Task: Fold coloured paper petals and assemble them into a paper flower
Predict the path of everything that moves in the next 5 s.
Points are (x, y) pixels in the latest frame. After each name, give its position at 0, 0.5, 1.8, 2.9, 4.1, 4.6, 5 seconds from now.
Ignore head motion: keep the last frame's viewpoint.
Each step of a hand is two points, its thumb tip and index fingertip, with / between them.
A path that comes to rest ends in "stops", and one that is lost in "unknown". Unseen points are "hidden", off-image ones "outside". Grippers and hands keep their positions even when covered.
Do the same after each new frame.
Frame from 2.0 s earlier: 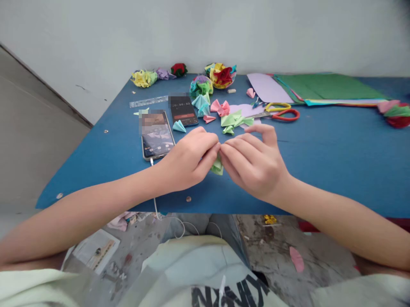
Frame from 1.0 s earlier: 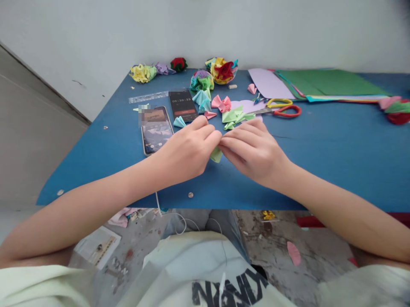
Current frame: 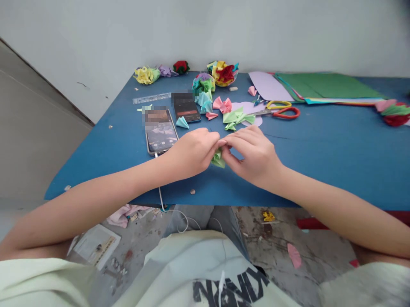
green paper flower: (218, 159) (219, 153) (219, 159) (215, 152) hidden (211, 144) (213, 131)
left hand: (222, 143)/(211, 152) (220, 142)/(214, 148) (223, 145)/(214, 154) (220, 145)/(213, 148) (217, 145)/(209, 149) (221, 146)/(219, 142) (204, 105)/(206, 111)
right hand: (226, 145)/(223, 149) (225, 143)/(223, 144) (224, 148)/(227, 153) (225, 148)/(221, 147) (219, 148)/(223, 148) (221, 150)/(219, 149) (224, 139)/(222, 137)

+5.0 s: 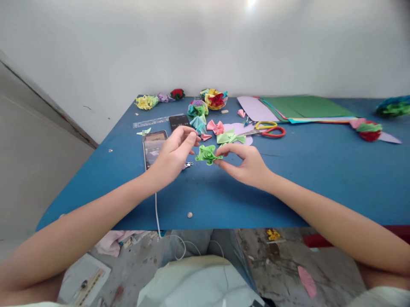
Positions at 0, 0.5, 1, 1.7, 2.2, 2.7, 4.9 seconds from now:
left hand: (198, 133)/(200, 137) (213, 151)/(213, 144) (219, 161)/(220, 151) (218, 162)/(218, 156) (220, 166)/(222, 155) (215, 162)/(212, 153) unknown
right hand: (218, 161)/(217, 159) (226, 156)/(214, 153) (222, 161)/(214, 156) (221, 161)/(213, 156) (222, 161)/(214, 155) (219, 161)/(224, 164) (222, 166)/(227, 172)

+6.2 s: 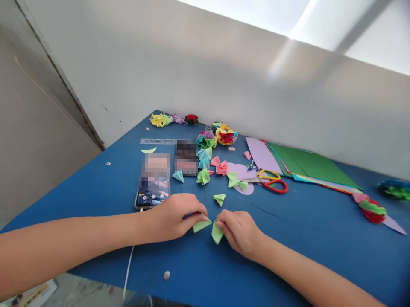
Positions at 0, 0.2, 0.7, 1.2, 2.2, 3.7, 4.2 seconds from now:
green paper petal bunch: (202, 225) (201, 227) (202, 233) (205, 226) (205, 226) (199, 245) (200, 243)
left hand: (202, 215)/(206, 218) (203, 214)/(197, 218) (201, 217)/(198, 216) (203, 217)/(202, 219) (203, 222)/(206, 221) (202, 230)/(196, 234) (200, 229)/(195, 237)
right hand: (220, 223)/(218, 226) (221, 228)/(214, 223) (212, 225)/(203, 224) (212, 221)/(209, 217) (214, 223)/(212, 222) (209, 236)/(209, 242) (231, 201)/(221, 193)

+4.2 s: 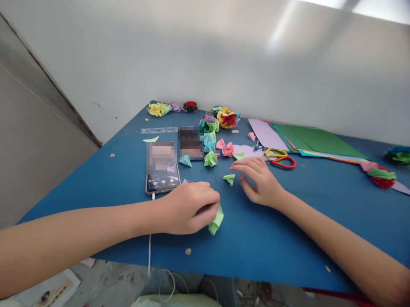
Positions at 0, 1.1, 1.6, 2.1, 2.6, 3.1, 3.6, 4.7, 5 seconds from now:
green paper petal bunch: (216, 220) (214, 205) (216, 204) (216, 204) (220, 211) stops
folded green paper petal: (229, 179) (228, 181) (235, 203) (229, 209) hidden hidden hidden hidden hidden
left hand: (214, 207)/(211, 215) (211, 194)/(206, 202) (213, 194)/(209, 201) (213, 192)/(211, 199) (219, 196)/(217, 204) (218, 201)/(218, 207) (218, 204)/(214, 208) stops
right hand: (241, 179)/(231, 172) (233, 183)/(229, 180) (239, 193)/(227, 189) (230, 200)/(225, 198) (226, 204)/(224, 199) (227, 205)/(221, 201) (227, 206)/(222, 204) (248, 165)/(248, 162) (259, 168)/(254, 169)

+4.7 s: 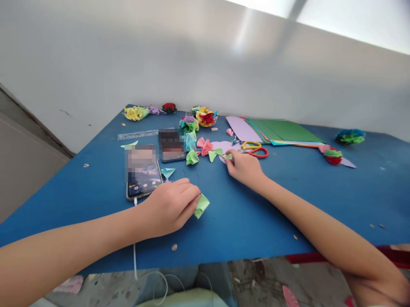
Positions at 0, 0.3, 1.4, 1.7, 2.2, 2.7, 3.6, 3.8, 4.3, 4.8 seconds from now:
green paper petal bunch: (201, 206) (201, 206) (201, 203) (206, 206) (207, 207) (208, 208) (214, 215) stops
folded green paper petal: (225, 158) (224, 163) (215, 201) (212, 209) hidden hidden hidden hidden hidden hidden
left hand: (197, 199)/(194, 204) (197, 201)/(195, 205) (196, 196)/(194, 200) (197, 197)/(196, 201) (200, 197)/(199, 206) (200, 199)/(199, 206) (206, 218)/(206, 210) (208, 220)/(202, 214) (204, 219)/(208, 220) (204, 210)/(204, 216)
right hand: (228, 160)/(228, 157) (237, 161)/(233, 162) (216, 190)/(208, 181) (209, 200)/(205, 196) (208, 199)/(205, 191) (209, 199)/(204, 196) (217, 203)/(209, 204) (217, 208)/(210, 207) (220, 207)/(213, 210) (217, 204)/(211, 207)

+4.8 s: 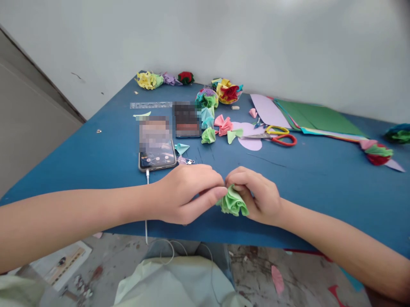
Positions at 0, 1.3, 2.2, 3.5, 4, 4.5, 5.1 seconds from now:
green paper petal bunch: (233, 201) (221, 189) (230, 213) (228, 207) (225, 208) (224, 211) (219, 212)
folded green paper petal: (232, 136) (233, 137) (233, 169) hidden hidden hidden hidden
left hand: (222, 193)/(219, 199) (212, 184)/(202, 192) (218, 208)/(207, 213) (221, 191)/(209, 206) (217, 195)/(203, 203) (218, 197)/(205, 204) (223, 194)/(205, 204)
right hand: (235, 188)/(228, 190) (238, 139)/(236, 145) (237, 161)/(224, 151) (229, 195)/(227, 195) (229, 197)/(225, 196) (229, 199)/(226, 201) (227, 200)/(224, 201)

